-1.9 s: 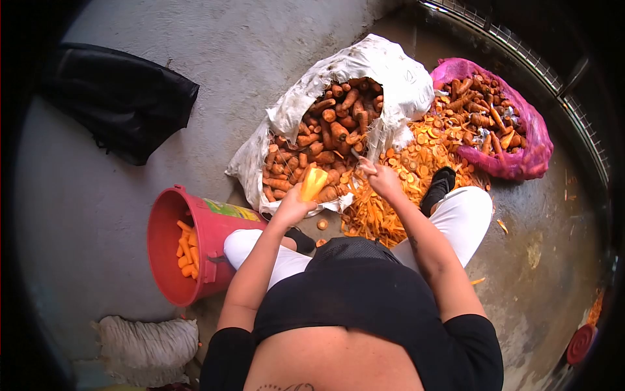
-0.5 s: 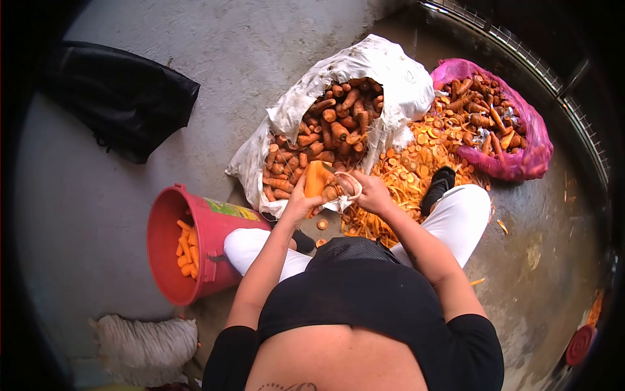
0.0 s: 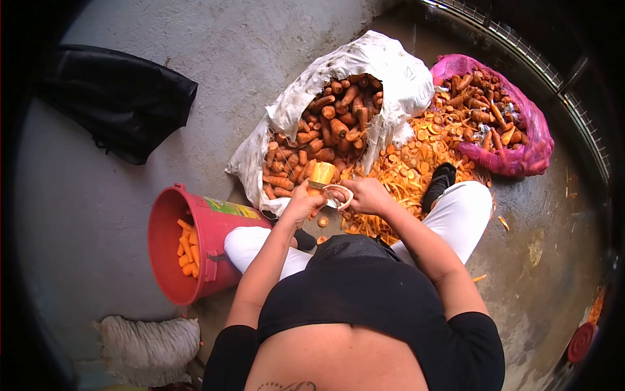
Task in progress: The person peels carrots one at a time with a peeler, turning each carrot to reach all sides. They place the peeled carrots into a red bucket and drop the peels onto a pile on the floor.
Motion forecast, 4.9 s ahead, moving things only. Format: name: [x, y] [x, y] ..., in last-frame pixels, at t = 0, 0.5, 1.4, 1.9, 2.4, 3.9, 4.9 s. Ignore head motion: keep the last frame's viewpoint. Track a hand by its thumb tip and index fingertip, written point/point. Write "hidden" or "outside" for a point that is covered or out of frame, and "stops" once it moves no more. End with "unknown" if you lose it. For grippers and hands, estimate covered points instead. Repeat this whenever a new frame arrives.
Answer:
peeled carrot: [319, 179] [319, 186] [313, 182] [310, 181] [311, 180] [319, 184] [312, 190]
red-handled knife: [332, 190] [341, 185] [341, 171] [328, 186] [326, 188] [347, 171] [344, 174]
Y-shaped peeler: [339, 196] [342, 192] [348, 178] [336, 195] [334, 197] [352, 175] [349, 184]
left hand: [324, 198]/[325, 187] [321, 205]/[325, 193] [330, 197]/[318, 176] [320, 194]/[315, 177] [319, 192]/[313, 180] [323, 193]/[320, 178] [315, 185]/[326, 183]
right hand: [338, 196]/[347, 192] [343, 190]/[353, 187] [343, 178]/[347, 177] [330, 195]/[341, 193] [329, 196]/[339, 193] [348, 175]/[351, 176] [343, 180]/[348, 176]

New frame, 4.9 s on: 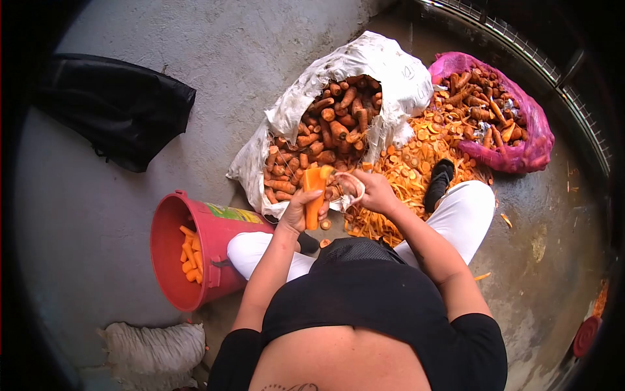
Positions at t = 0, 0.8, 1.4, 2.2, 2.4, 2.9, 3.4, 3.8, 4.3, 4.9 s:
peeled carrot: [313, 195] [325, 189] [317, 185] [318, 184] [305, 178] [304, 196] [317, 199] [308, 201] stops
red-handled knife: [346, 177] [354, 156] [327, 194] [353, 178] [382, 156] [377, 173] [358, 159] [333, 192] [332, 196] [382, 152]
Y-shaped peeler: [351, 187] [362, 164] [337, 205] [356, 180] [382, 159] [383, 155] [361, 163] [348, 198] [346, 203] [385, 156]
left hand: [316, 189]/[328, 187] [335, 200]/[325, 179] [321, 192]/[311, 180] [323, 191]/[310, 178] [319, 185]/[305, 172] [289, 173]/[309, 178] [326, 196]/[329, 189] [320, 205]/[320, 196] [325, 204]/[324, 198] [321, 215]/[318, 206]
right hand: [344, 183]/[349, 179] [357, 169]/[364, 168] [333, 202]/[338, 198] [352, 179]/[357, 180] [377, 153]/[373, 168] [376, 143]/[367, 161] [355, 163]/[351, 166] [339, 200]/[341, 195] [338, 205]/[342, 199] [379, 149]/[375, 160]

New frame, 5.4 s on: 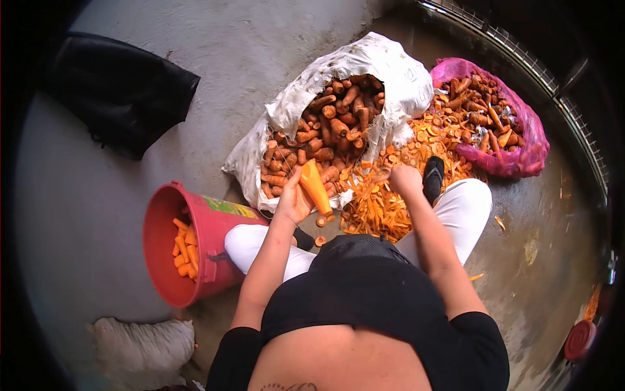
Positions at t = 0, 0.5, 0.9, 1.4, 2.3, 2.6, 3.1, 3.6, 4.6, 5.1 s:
peeled carrot: [314, 188] [291, 187] [216, 190] hidden hidden hidden hidden hidden hidden hidden
large thick carrot: [330, 174] [330, 174] [330, 174] [330, 174] [330, 174] [330, 174] [329, 176] [350, 143] [345, 151] [346, 157]
red-handled knife: [387, 174] [366, 157] [376, 145] [371, 147] [351, 129] [343, 107] [339, 90] [333, 106] [328, 145] [334, 147]
Y-shaped peeler: [383, 177] [367, 161] [375, 147] [370, 150] [346, 130] [337, 106] [335, 91] [329, 92] [329, 145] [335, 146]
left hand: [300, 165]/[316, 169] [264, 169]/[281, 167] [199, 194]/[211, 187] [152, 221]/[146, 217] [279, 156]/[275, 150] [287, 156]/[284, 150] [291, 154]/[288, 149] [278, 132]/[305, 122] [300, 130]/[317, 129] [303, 135]/[318, 135]
right hand: [382, 166]/[393, 172] [359, 160]/[365, 164] [364, 148]/[369, 151] [361, 152]/[370, 156] [341, 132]/[348, 130] [340, 107]/[344, 103] [335, 93]/[340, 91] [314, 112]/[314, 112] [319, 145]/[325, 142] [329, 145]/[331, 141]

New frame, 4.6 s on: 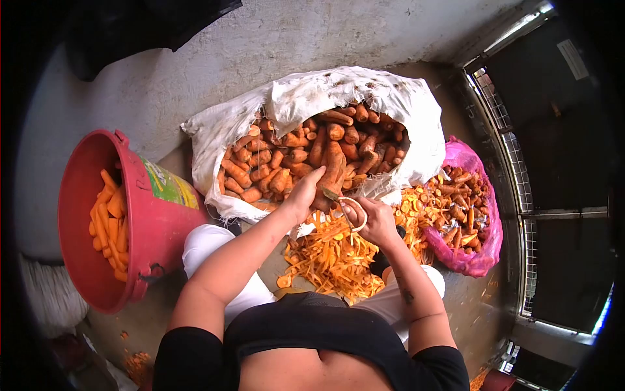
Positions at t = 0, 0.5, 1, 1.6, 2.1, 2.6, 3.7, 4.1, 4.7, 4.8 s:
large thick carrot: [330, 184] [328, 191] [321, 207] [317, 222] [308, 207] [316, 197] [309, 194] [312, 205] [313, 223] [315, 224]
red-handled knife: [342, 200] [347, 203] [354, 214] [394, 220] [370, 234] [383, 227] [363, 244] stops
Y-shaped peeler: [353, 213] [355, 214] [357, 222] [390, 215] [368, 232] [374, 227] [384, 212] [381, 223] [358, 249] [359, 252]
left hand: [323, 166]/[340, 175] [324, 175]/[339, 184] [321, 192]/[336, 210] [333, 208]/[343, 236] [334, 193]/[339, 209] [342, 215]/[338, 198] [332, 180]/[340, 194] [335, 197]/[343, 208] [344, 219]/[353, 229] [343, 220]/[353, 229]
right hand: [344, 208]/[347, 203] [350, 210]/[351, 203] [348, 217]/[350, 210] [388, 213]/[378, 224] [369, 235]/[365, 237] [367, 226]/[363, 218] [379, 216]/[386, 213] [388, 219]/[385, 224] [373, 229]/[377, 242] [374, 230]/[379, 243]

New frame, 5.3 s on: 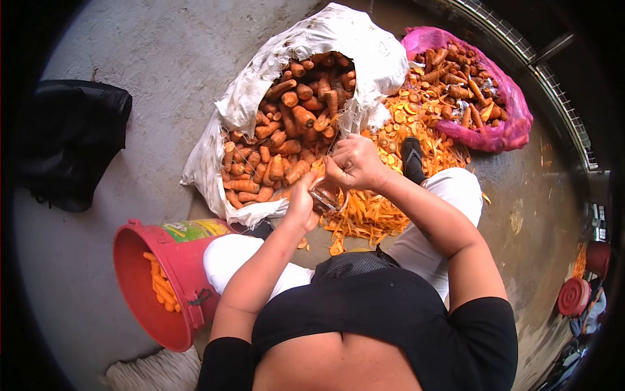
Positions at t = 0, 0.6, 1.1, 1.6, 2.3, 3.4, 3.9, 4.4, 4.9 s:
large thick carrot: [325, 191] [313, 185] [320, 185] [331, 192] [317, 183] [317, 180] [322, 184] [318, 182] [316, 181]
Y-shaped peeler: [329, 194] [341, 133] [331, 190] [347, 146] [326, 187] [333, 166] [329, 185] [357, 122] [324, 186]
left hand: [313, 171]/[331, 175] [297, 170]/[317, 171] [307, 164]/[324, 164] [322, 178]/[337, 181] [308, 162]/[324, 163] [306, 162]/[321, 167] [311, 162]/[328, 164] [306, 166]/[329, 170] [305, 160]/[323, 163]
right hand: [327, 161]/[344, 171] [351, 118]/[360, 133] [326, 163]/[342, 171] [353, 124]/[365, 139] [326, 158]/[346, 168] [334, 138]/[345, 149] [327, 156]/[341, 164] [367, 102]/[376, 115] [321, 155]/[338, 164]

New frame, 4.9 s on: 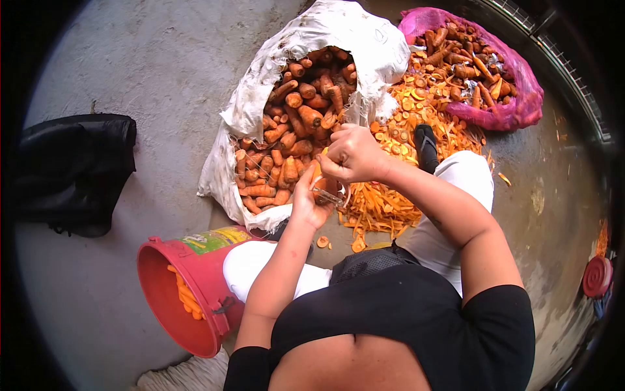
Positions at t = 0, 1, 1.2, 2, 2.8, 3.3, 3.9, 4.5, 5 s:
Y-shaped peeler: [330, 190] [340, 142] [335, 182] [337, 154] [338, 173] [338, 190] [343, 143] [336, 194] [339, 145]
right hand: [323, 158]/[342, 165] [339, 119]/[351, 132] [331, 154]/[346, 160] [336, 132]/[352, 141] [334, 143]/[347, 151] [329, 159]/[346, 165] [343, 117]/[356, 131] [328, 160]/[344, 167] [338, 122]/[350, 138]

